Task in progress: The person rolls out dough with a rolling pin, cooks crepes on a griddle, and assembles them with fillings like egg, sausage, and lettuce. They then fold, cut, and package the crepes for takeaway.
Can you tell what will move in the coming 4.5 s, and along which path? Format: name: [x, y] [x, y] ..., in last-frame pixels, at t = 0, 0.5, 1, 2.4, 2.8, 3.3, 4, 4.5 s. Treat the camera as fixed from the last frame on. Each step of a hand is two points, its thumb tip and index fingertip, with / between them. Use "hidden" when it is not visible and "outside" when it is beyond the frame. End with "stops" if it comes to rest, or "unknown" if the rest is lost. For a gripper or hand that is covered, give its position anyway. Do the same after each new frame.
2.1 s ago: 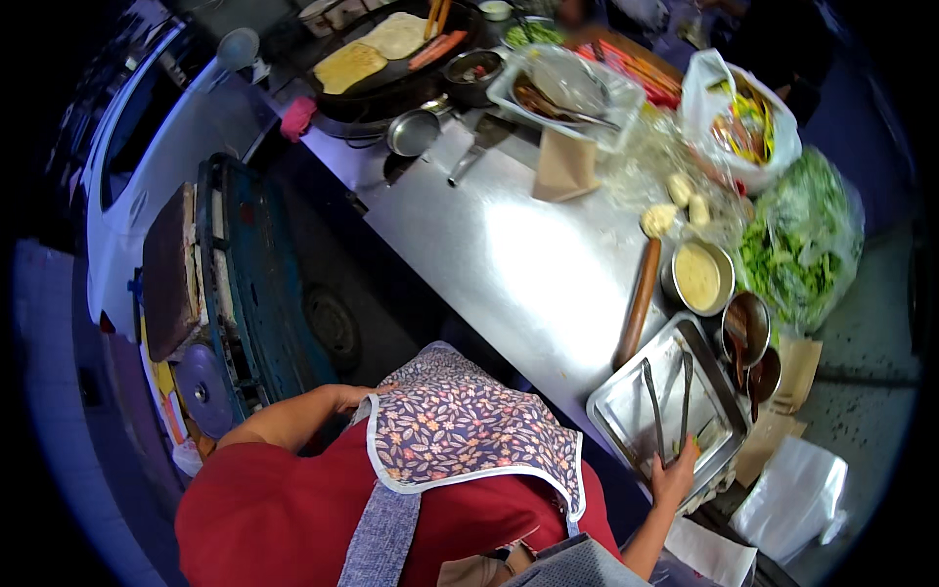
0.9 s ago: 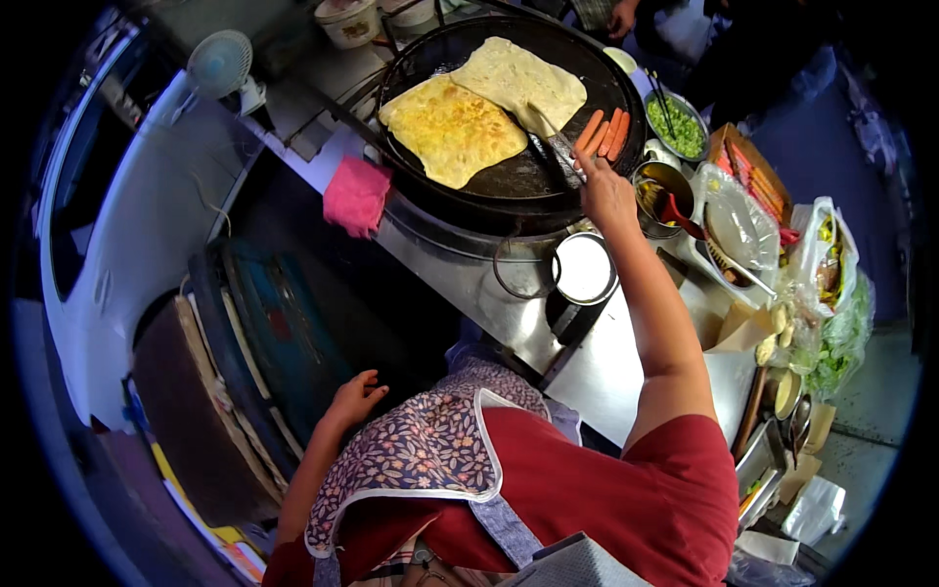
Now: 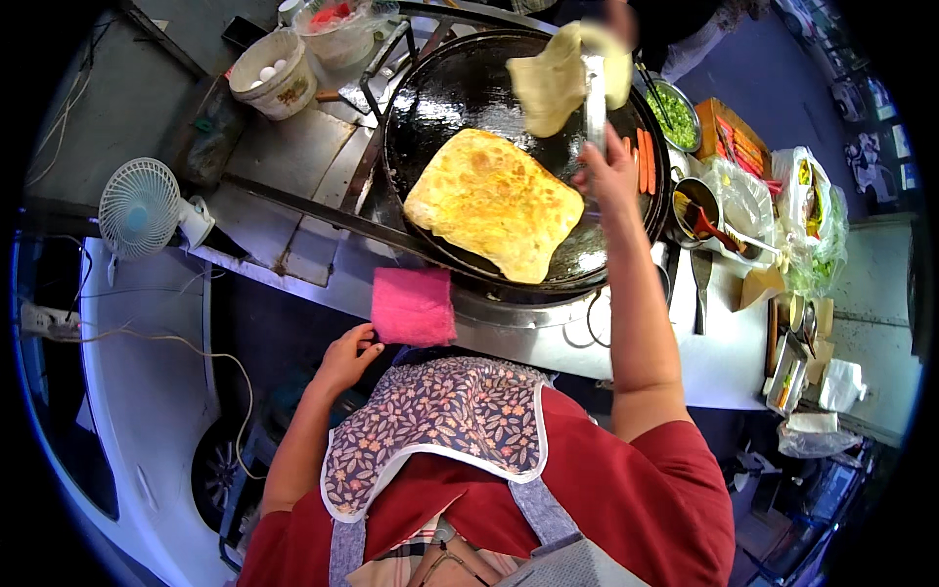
metal tongs: [594, 106] [481, 141] [555, 161] [627, 213] [695, 334] [687, 322] stops
pale crepe: [565, 79] [527, 85] stops
golden browned crepe: [493, 203] [493, 203] [493, 203] [526, 176] stops
red oil brush: [707, 227] [707, 227] [707, 227] [707, 227] [707, 227] [707, 226] [634, 188] [565, 155]
left hand: [383, 348]/[372, 325] [354, 327]/[350, 306] [368, 325]/[369, 309] [413, 390]/[416, 377] [525, 311]/[533, 300] [494, 327]/[494, 317] [377, 381]/[374, 389] [347, 381]/[345, 388]
right hand: [584, 141]/[594, 125] [505, 207]/[523, 161] [564, 216]/[581, 176] [654, 228]/[638, 198] [676, 372]/[696, 344] [703, 234]/[707, 223] [671, 197]/[662, 191] [611, 150]/[608, 150]

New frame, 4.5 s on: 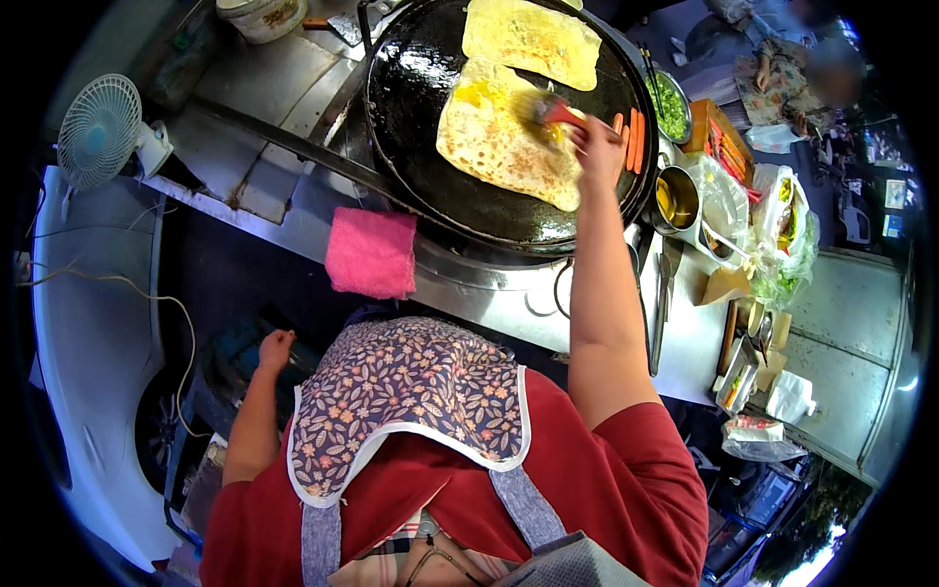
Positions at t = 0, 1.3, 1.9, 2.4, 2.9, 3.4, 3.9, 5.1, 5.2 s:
red oil brush: [559, 114] [518, 75] [645, 92] [683, 199] [693, 157] [569, 19] [521, 16] [689, 203] [674, 204]
left hand: [293, 331]/[290, 339] [306, 340]/[302, 347] [303, 342]/[303, 350] [309, 303]/[307, 311] [313, 335]/[310, 340] [299, 342]/[300, 350] [296, 330]/[298, 338] [314, 332]/[317, 337] [319, 326]/[321, 333]
right hand: [605, 120]/[601, 120] [521, 97]/[526, 85] [650, 119]/[656, 113] [680, 212]/[682, 211] [706, 178]/[702, 171] [563, 39]/[566, 35] [556, 20]/[551, 26] [691, 212]/[689, 207] [675, 220]/[676, 213]

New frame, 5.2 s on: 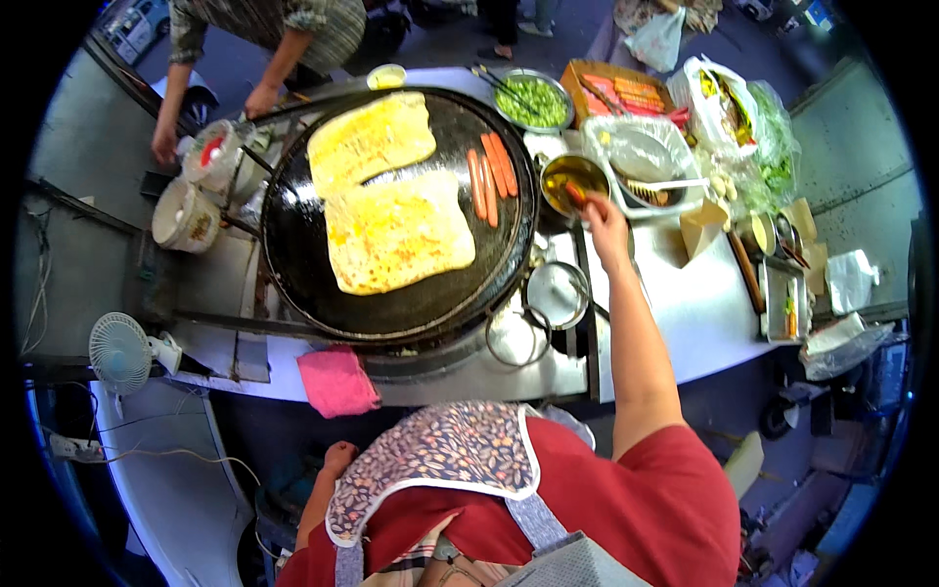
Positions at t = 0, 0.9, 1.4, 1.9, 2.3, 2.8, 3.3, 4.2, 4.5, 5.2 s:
metal tongs: [599, 308] [625, 290] [404, 187] [366, 121] [322, 201] [359, 234] [398, 291] [375, 280] [496, 265] [535, 280]
pale crepe: [370, 141] [370, 141] [370, 141] [403, 75] [384, 138] stops
left hand: [350, 447]/[355, 452] [349, 412]/[349, 423] [334, 439]/[336, 453] [329, 453]/[331, 466] [316, 437]/[320, 450] [314, 433]/[315, 446] [317, 417]/[317, 429] [321, 421]/[319, 434] [319, 422]/[319, 436] [368, 456]/[367, 468]
right hand: [591, 206]/[591, 198] [619, 339]/[639, 319] [436, 203]/[434, 211] [399, 154]/[407, 126] [369, 232]/[379, 196] [428, 278]/[436, 235] [443, 316]/[440, 306] [425, 326]/[433, 284] [520, 305]/[533, 267] [558, 318]/[555, 294]

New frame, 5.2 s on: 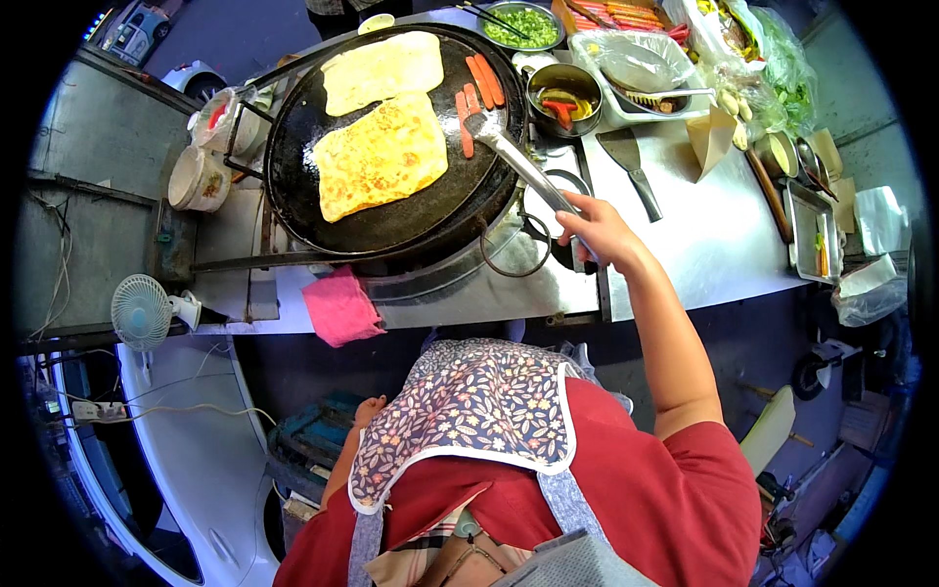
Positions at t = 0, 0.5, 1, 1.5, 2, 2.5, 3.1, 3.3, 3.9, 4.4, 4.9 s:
metal tongs: [525, 173] [551, 159] [664, 212] [671, 221] stops
brown paper bag: [712, 141] [712, 141] [712, 141] [698, 148] [779, 201] [778, 199] [811, 213] [811, 212] [803, 208] [835, 200] [841, 168]
left hand: [384, 393]/[383, 406] [434, 321]/[438, 324] [608, 218]/[604, 219] [690, 159]/[676, 156] [769, 230]/[756, 219] [741, 217]/[726, 198] [774, 235]/[774, 229] [773, 233]/[772, 227] [759, 212]/[756, 215] [774, 216]/[771, 213] [720, 244]/[715, 245]
right hand: [556, 216]/[556, 196] [585, 237]/[602, 196] [666, 270]/[688, 240] [738, 262]/[747, 238] [762, 248]/[782, 222] [770, 238]/[766, 229] [801, 241]/[795, 228] [803, 238]/[796, 226] [798, 238]/[791, 230] [826, 219]/[819, 215] [838, 185]/[837, 193]

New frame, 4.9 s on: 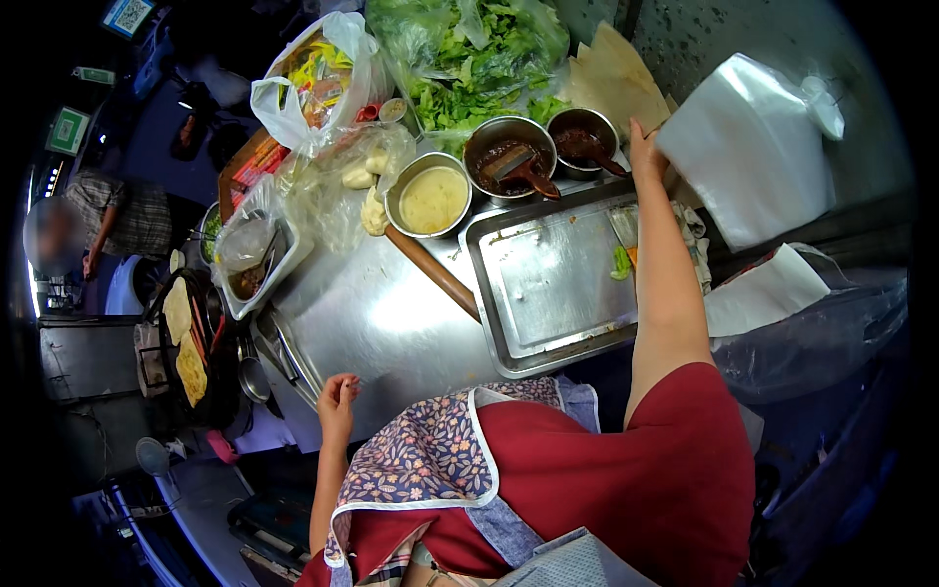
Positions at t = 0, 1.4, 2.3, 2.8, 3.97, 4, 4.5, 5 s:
brown paper bag: [616, 88] [572, 95] stops
clear plastic sheet: hidden hidden hidden hidden [385, 568] [379, 575] outside outside
left hand: [348, 377]/[353, 374] [359, 383]/[361, 377] [382, 559]/[379, 561] [489, 563]/[501, 568] [410, 550]/[417, 551] [409, 548]/[416, 552] [415, 533]/[422, 546] [405, 568]/outside
right hand: [633, 116]/[648, 127] [402, 250]/[392, 243] [353, 360]/[350, 364] [358, 539]/[347, 547] [367, 579]/[374, 577] outside/[371, 586] outside outside

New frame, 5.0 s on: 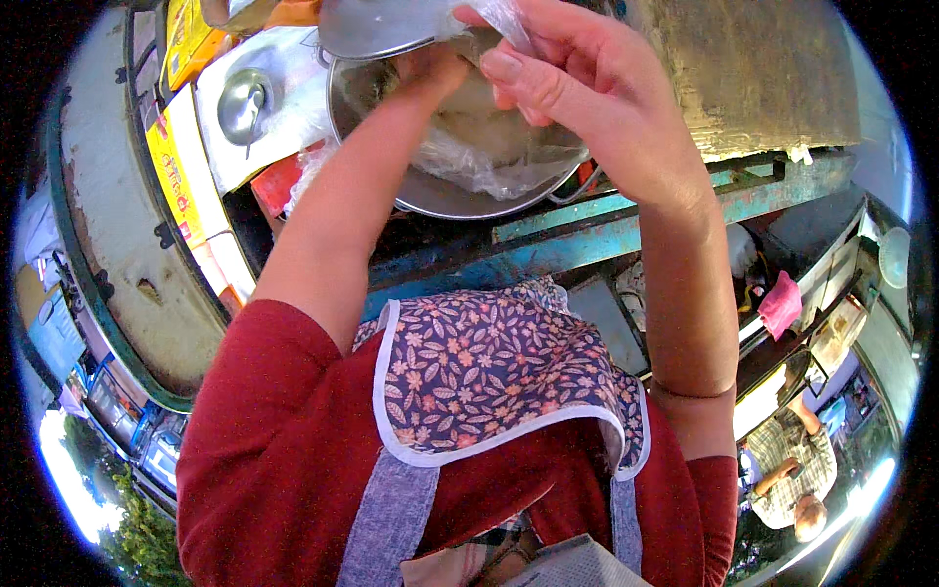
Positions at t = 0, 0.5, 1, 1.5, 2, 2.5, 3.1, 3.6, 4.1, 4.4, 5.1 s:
metal tongs: [630, 401] [630, 401] [630, 401] [630, 401] [630, 401] [630, 401] [630, 401] [630, 401] [630, 401] [630, 401] [667, 378]
large metal pot lid: [389, 21] [389, 21] [389, 21] [389, 21] [389, 21] outside outside outside hidden hidden hidden
clear plastic sheet: [491, 125] [504, 122] [518, 100] [491, 90] [487, 116] [486, 101] hidden hidden hidden hidden hidden
bunch of dough pieces: [470, 108] [460, 88] [344, 124] [678, 231] [672, 213] [712, 257] [723, 109] [573, 445] [545, 457] [544, 465] [576, 483]
left hand: [488, 49]/[470, 12] [449, 114]/[452, 61] [316, 142]/[337, 86] [577, 200]/[584, 77] [542, 103]/[557, 68] outside outside outside [640, 141]/[675, 154] [634, 134]/[664, 142] [606, 76]/[605, 84]
right hand: [475, 69]/[460, 50] [543, 67]/[533, 43] [483, 116]/[496, 96] [651, 167]/[600, 70] [692, 163]/[653, 114] [705, 211]/[691, 177] [678, 123]/[659, 95] [574, 426]/[578, 438] [534, 418]/[540, 457] [541, 446]/[532, 460] [601, 329]/[605, 378]

